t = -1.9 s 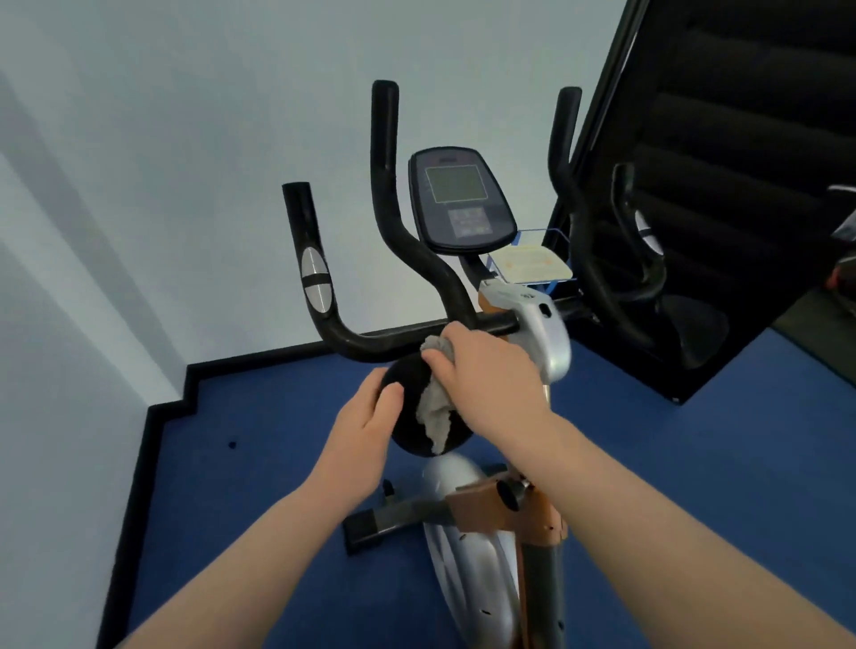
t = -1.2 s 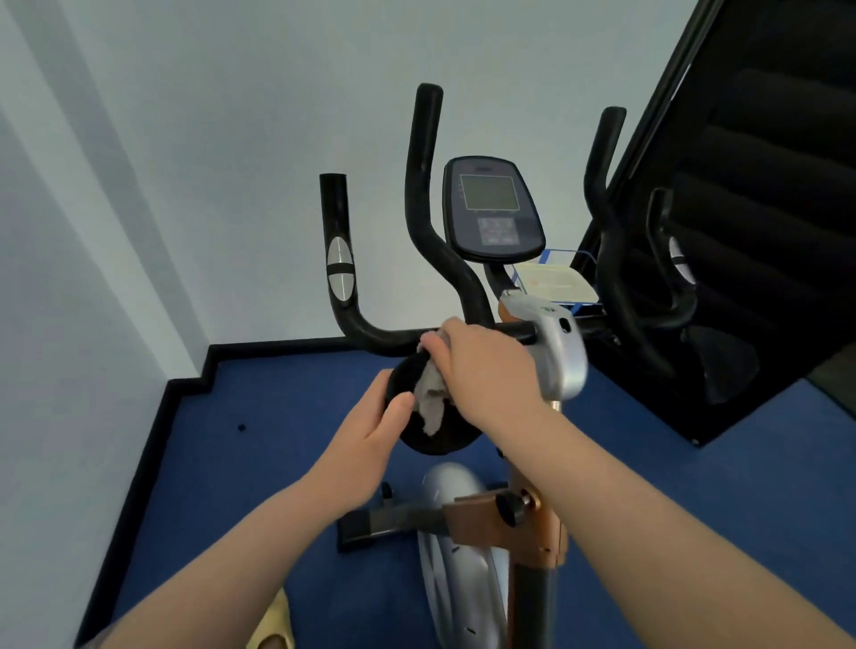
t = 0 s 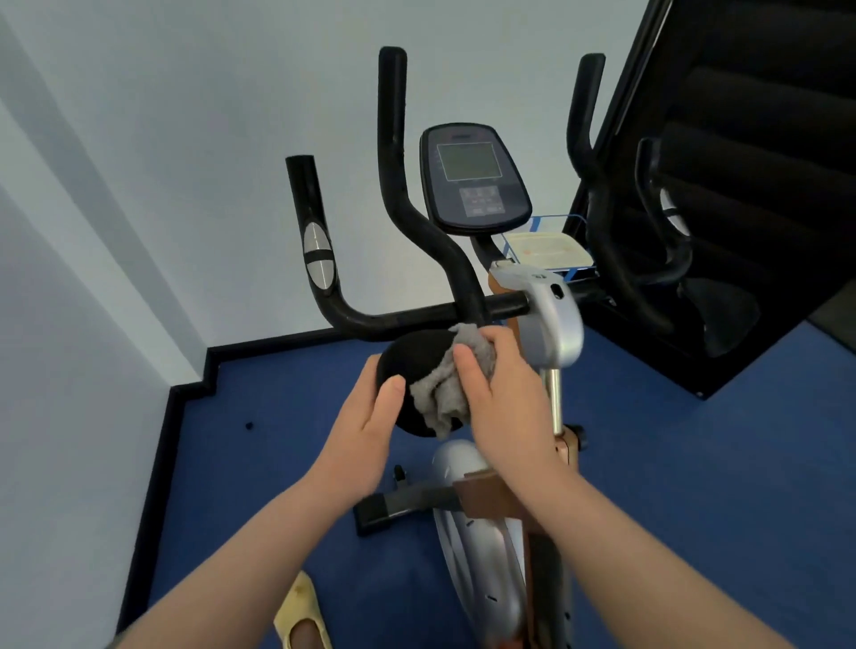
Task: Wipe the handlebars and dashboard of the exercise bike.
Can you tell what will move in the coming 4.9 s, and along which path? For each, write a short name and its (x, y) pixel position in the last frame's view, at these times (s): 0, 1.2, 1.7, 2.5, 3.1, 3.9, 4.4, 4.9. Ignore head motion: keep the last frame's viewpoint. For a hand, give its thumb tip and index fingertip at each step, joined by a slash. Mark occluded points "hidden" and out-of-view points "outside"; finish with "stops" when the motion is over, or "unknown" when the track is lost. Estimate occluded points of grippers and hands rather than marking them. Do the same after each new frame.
gray cloth: (448, 379) (443, 411) (489, 378) (438, 372) (415, 364) (423, 369) (441, 370) (502, 343)
left hand: (400, 374)/(422, 354) (397, 370)/(420, 353) (400, 369)/(418, 355) (377, 348)/(405, 340) (367, 358)/(399, 345) (356, 337)/(406, 338) (389, 339)/(417, 332) (389, 341)/(418, 337)
right hand: (459, 344)/(466, 340) (454, 382)/(460, 385) (482, 365)/(518, 344) (437, 357)/(442, 328) (415, 350)/(416, 333) (414, 342)/(414, 319) (443, 350)/(443, 327) (513, 322)/(518, 320)

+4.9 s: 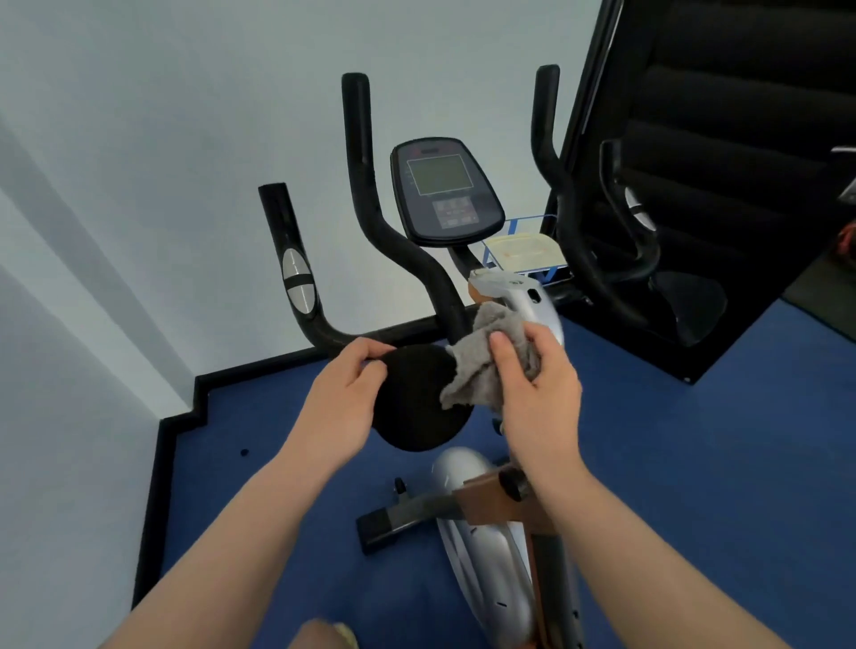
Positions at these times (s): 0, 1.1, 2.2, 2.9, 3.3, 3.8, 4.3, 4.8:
gray cloth: (484, 353) (443, 299) (380, 235) (362, 212) (358, 191) (372, 183) (352, 109) (364, 180)
left hand: (376, 360)/(403, 354) (373, 296)/(385, 304) (332, 178)/(306, 221) (321, 171)/(302, 218) (317, 162)/(298, 215) stops
right hand: (493, 333)/(498, 330) (438, 288)/(451, 282) (377, 224)/(393, 221) (362, 200)/(379, 198) (359, 184)/(372, 182) (374, 165)/(392, 167) (352, 107)/(372, 101) (360, 179)/(377, 172)

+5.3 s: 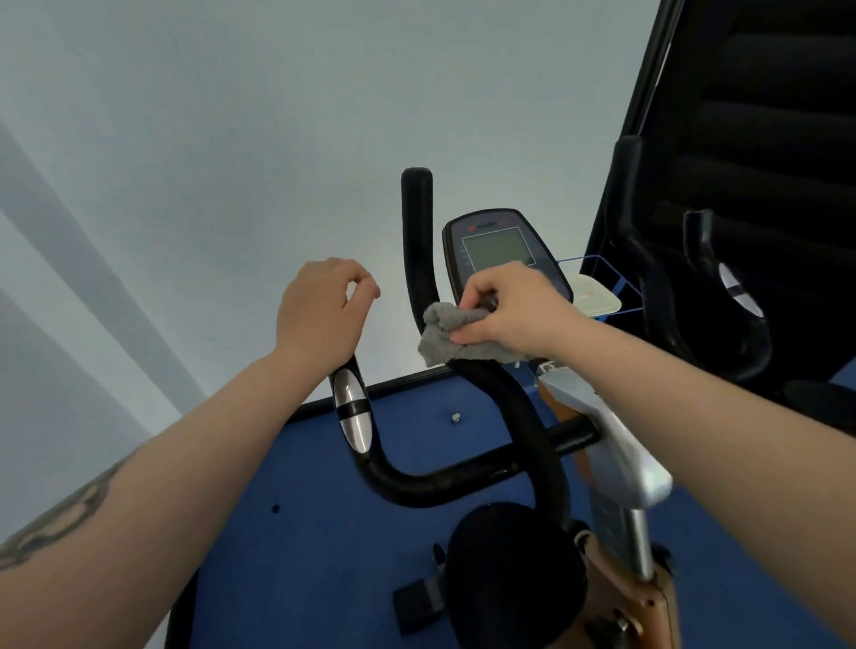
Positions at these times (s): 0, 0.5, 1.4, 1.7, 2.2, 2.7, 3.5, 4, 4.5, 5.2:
gray cloth: (451, 335) (449, 339) (415, 241) (418, 203) (437, 217) (432, 231) (410, 181) (386, 201) (403, 177) (396, 188)
left hand: (364, 276)/(374, 296) (380, 365)/(370, 326) (349, 267)/(366, 280) (345, 255)/(364, 291) (335, 259)/(355, 300) stops
right hand: (445, 333)/(461, 318) (452, 337)/(455, 333) (416, 243)/(440, 242) (420, 205)/(445, 206) (437, 200)/(450, 208) (420, 223)/(433, 233) (415, 181)/(411, 162) (413, 217)/(399, 216) (393, 164)/(402, 155) (398, 192)/(398, 148)

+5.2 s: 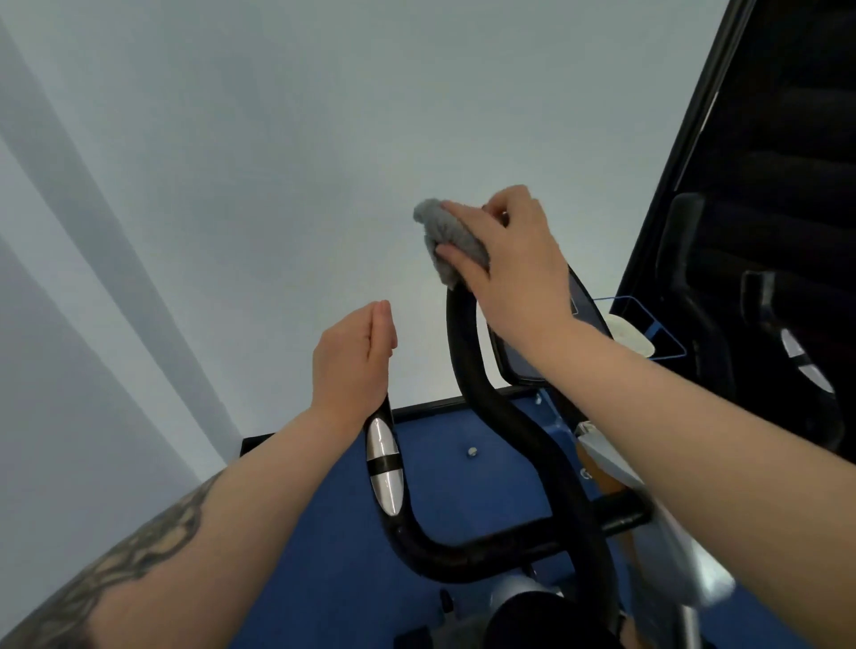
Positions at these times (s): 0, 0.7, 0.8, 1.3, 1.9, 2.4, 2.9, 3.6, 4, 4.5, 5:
gray cloth: (448, 238) (443, 264) (445, 275) (446, 278) (466, 291) (485, 379) (516, 395) (571, 489) (608, 569) (615, 517) (623, 496)
left hand: (376, 302)/(388, 348) (377, 303)/(388, 348) (377, 302)/(388, 347) (376, 303)/(389, 348) (376, 303)/(388, 348) (383, 311)/(397, 348) (492, 476)/(522, 475) (545, 565)/(559, 559) (538, 568)/(545, 583) (533, 555)/(513, 600) (531, 555)/(513, 603)
right hand: (449, 243)/(453, 199) (458, 266)/(462, 257) (460, 273)/(464, 271) (455, 287)/(458, 276) (454, 302)/(459, 292) (473, 382)/(464, 359) (509, 401)/(514, 425) (572, 500)/(566, 487) (605, 585)/(600, 564) (606, 530)/(608, 503) (609, 510)/(607, 482)

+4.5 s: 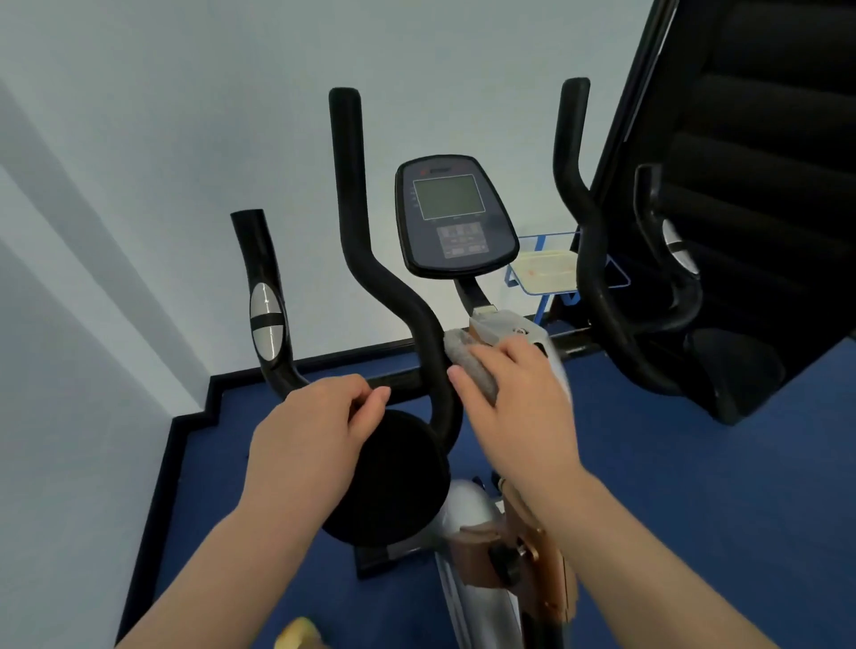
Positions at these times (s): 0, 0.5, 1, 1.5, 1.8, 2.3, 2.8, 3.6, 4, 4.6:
gray cloth: (468, 360) (479, 345) (463, 357) (467, 369) (468, 371) (460, 347) (464, 364) (453, 334) (538, 343) (490, 320)
left hand: (381, 380)/(364, 418) (382, 382)/(364, 420) (382, 384)/(358, 425) (382, 383)/(361, 427) (381, 384)/(361, 428) (380, 382)/(359, 426) (382, 383)/(361, 427) (383, 380)/(363, 424) (446, 381)/(412, 421) (441, 384)/(418, 420)
right hand: (457, 369)/(466, 352) (465, 356)/(468, 335) (472, 358)/(462, 337) (477, 362)/(468, 341) (474, 366)/(468, 348) (468, 331)/(458, 344) (474, 345)/(463, 351) (467, 326)/(460, 347) (538, 363)/(542, 325) (487, 317)/(480, 310)

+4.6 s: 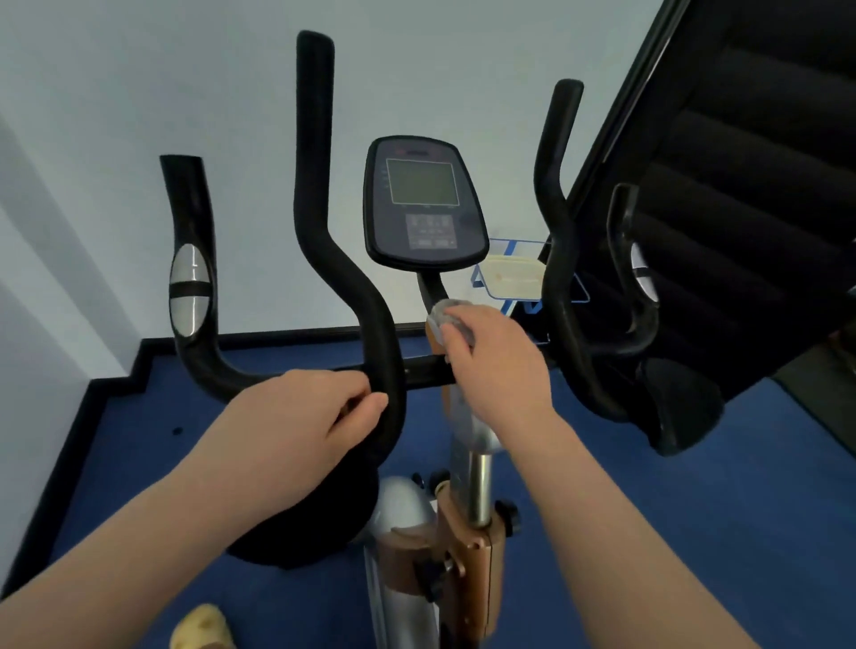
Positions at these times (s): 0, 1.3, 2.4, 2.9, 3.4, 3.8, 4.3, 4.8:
gray cloth: (448, 321) (406, 332) (405, 345) (417, 344) (329, 364) (320, 371) (305, 372) (300, 376)
left hand: (383, 388)/(353, 425) (383, 388)/(356, 422) (327, 394)/(328, 425) (310, 396)/(327, 406) (291, 402)/(313, 420) (289, 404)/(310, 437) stops
right hand: (446, 319)/(439, 310) (418, 329)/(403, 336) (425, 343)/(411, 335) (412, 336)/(410, 311) (333, 376)/(315, 351) (321, 380)/(293, 345) (291, 378)/(268, 335) (305, 388)/(271, 349)

